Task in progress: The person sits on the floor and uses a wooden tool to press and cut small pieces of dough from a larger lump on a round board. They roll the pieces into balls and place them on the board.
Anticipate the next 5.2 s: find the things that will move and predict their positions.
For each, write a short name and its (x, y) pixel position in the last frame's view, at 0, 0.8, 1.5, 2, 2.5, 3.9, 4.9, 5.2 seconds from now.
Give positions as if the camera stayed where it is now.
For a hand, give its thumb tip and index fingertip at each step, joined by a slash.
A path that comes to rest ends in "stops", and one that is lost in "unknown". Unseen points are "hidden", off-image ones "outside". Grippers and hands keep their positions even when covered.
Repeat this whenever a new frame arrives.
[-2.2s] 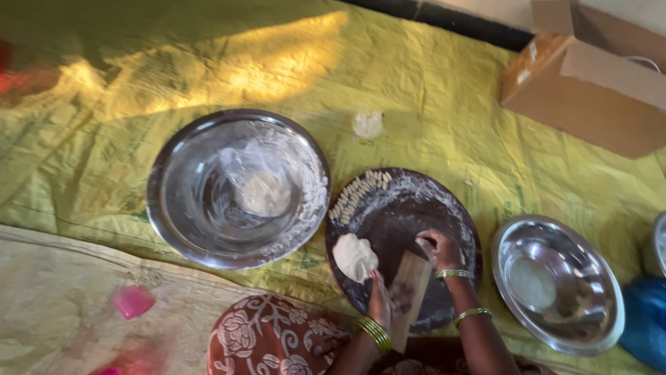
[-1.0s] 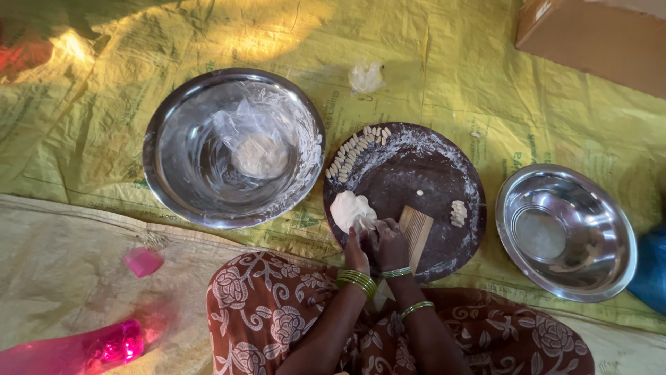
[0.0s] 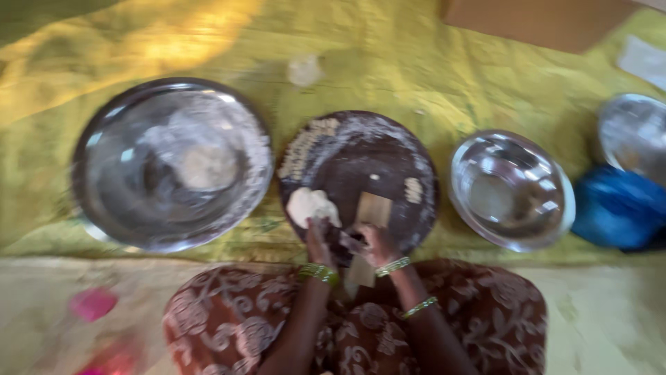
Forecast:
left hand: (306, 220)/(323, 212) (305, 213)/(343, 195) (300, 224)/(341, 201) (292, 227)/(332, 197) (293, 228)/(334, 199) (293, 225)/(337, 196) (302, 220)/(350, 201) (304, 218)/(349, 202)
right hand: (343, 243)/(347, 237) (337, 287)/(338, 237) (358, 288)/(342, 251) (350, 297)/(343, 256) (342, 303)/(333, 254) (372, 286)/(359, 240) (346, 265)/(340, 253) (349, 259)/(349, 248)

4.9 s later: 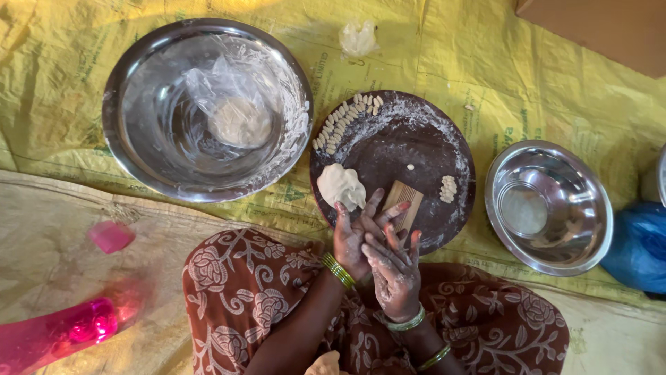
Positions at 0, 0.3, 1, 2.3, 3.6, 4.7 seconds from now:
small dough ball: (368, 246) (370, 247) (365, 168) stops
left hand: (332, 200)/(383, 189) (333, 198)/(379, 190) (310, 200)/(337, 188) (329, 199)/(347, 192) (328, 206)/(378, 195) (317, 202)/(366, 184)
right hand: (368, 255)/(365, 242) (371, 250)/(375, 239) (424, 190)/(425, 188) (365, 210)/(368, 205) (363, 258)/(356, 229) (365, 261)/(355, 238)

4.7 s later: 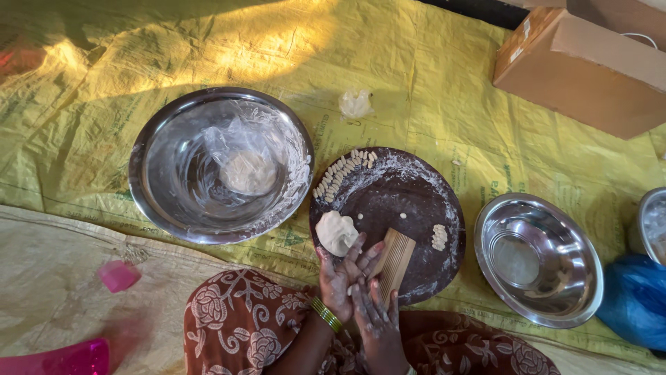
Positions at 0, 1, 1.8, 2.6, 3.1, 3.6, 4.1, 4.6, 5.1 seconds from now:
small dough ball: hidden hidden (392, 295) hidden hidden hidden (356, 300) (380, 267) (401, 239)
left hand: (319, 250)/(364, 235) (327, 247)/(376, 236) (398, 293)/(402, 287) (346, 253)/(371, 250) (324, 256)/(360, 245) (324, 252)/(358, 239) (322, 249)/(354, 230) (347, 251)/(357, 247) (347, 249)/(355, 244)
right hand: (364, 311)/(354, 287) (364, 303)/(363, 288) (405, 294)/(397, 289) (377, 310)/(376, 289) (359, 344)/(360, 295) (355, 344)/(357, 294) (367, 305)/(364, 298) (416, 226)/(424, 224) (380, 219)/(376, 218)

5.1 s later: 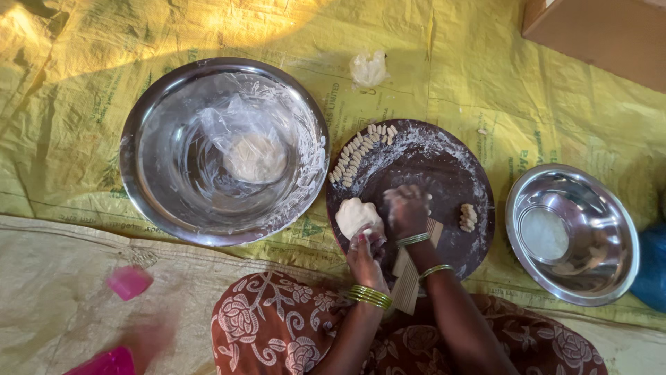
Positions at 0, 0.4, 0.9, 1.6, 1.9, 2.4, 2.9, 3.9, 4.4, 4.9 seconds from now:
small dough ball: (442, 233) (457, 208) stops
small dough ball: hidden hidden hidden hidden hidden (391, 263) (394, 288) hidden hidden (404, 307)
left hand: (363, 234)/(371, 227) (380, 232)/(377, 226) (375, 239)/(368, 234) (366, 247)/(362, 243) (360, 241)/(367, 237) (346, 234)/(365, 229) (361, 235)/(401, 220) (348, 240)/(395, 221) (348, 240)/(392, 221) (351, 242)/(399, 220)
right hand: (394, 197)/(389, 196) (440, 205)/(443, 204) (427, 214)/(427, 209) (382, 235)/(385, 227) (380, 242)/(379, 232) (391, 265)/(393, 249) (411, 323)/(392, 292) (401, 319)/(383, 288) (408, 310)/(387, 288) (403, 306)/(404, 297)

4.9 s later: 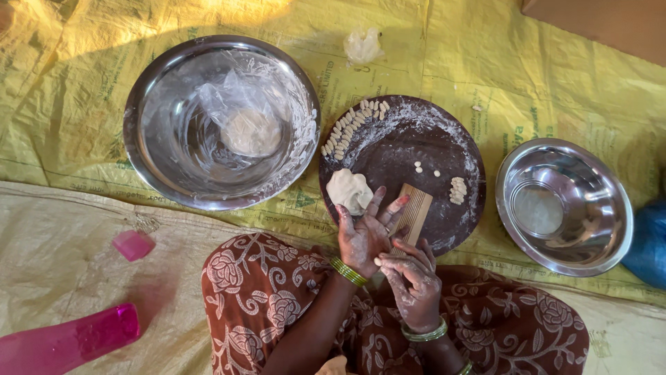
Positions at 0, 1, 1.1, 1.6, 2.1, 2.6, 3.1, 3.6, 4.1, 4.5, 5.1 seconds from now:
small dough ball: (378, 261) hidden hidden hidden (429, 175) stops
small dough piece: hidden hidden hidden hidden hidden hidden hidden (395, 226) (371, 247) stops
left hand: (335, 206)/(385, 189) (333, 204)/(394, 184) (330, 204)/(390, 182) (320, 206)/(361, 181) (318, 209)/(350, 187) (327, 214)/(350, 203) (339, 207)/(358, 203) (339, 208)/(363, 201) (327, 203)/(381, 183) (332, 203)/(386, 184) (363, 241)/(395, 203)
right hand: (384, 267)/(384, 258) (406, 263)/(397, 248) (403, 265)/(395, 252) (420, 241)/(419, 238) (455, 188)/(457, 183) (378, 211)/(383, 202) (377, 217)/(382, 210) (396, 231)/(390, 233) (368, 301)/(368, 251) (361, 299)/(379, 245) (379, 268)/(405, 223)

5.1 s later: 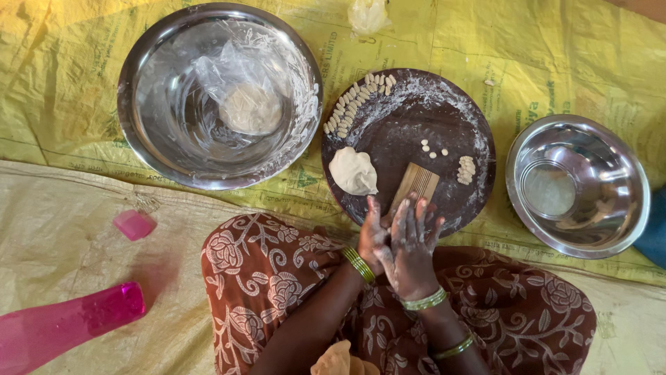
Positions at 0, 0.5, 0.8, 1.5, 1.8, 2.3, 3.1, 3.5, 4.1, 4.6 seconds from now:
small dough piece: (370, 231) (372, 232) (374, 232) (373, 241) (378, 252) (426, 241) (428, 248) hidden hidden hidden
tiny dough bit: hidden hidden hidden hidden hidden hidden (397, 210) (394, 187) (386, 175) (387, 174)
left hand: (362, 222)/(395, 183) (349, 187)/(400, 178) (334, 188)/(385, 171) (336, 187)/(383, 170) (340, 185)/(387, 170) (423, 243)/(432, 234) (404, 206)/(417, 219) (346, 190)/(396, 183) (339, 192)/(386, 171) (341, 190)/(390, 171)
right hand: (378, 249)/(405, 204) (365, 281)/(373, 223) (364, 273)/(379, 226) (376, 262)/(377, 238) (378, 259)/(379, 244) (439, 247)/(423, 234) (436, 245)/(429, 241) (381, 275)/(389, 235) (374, 280)/(375, 232) (376, 271)/(381, 225)

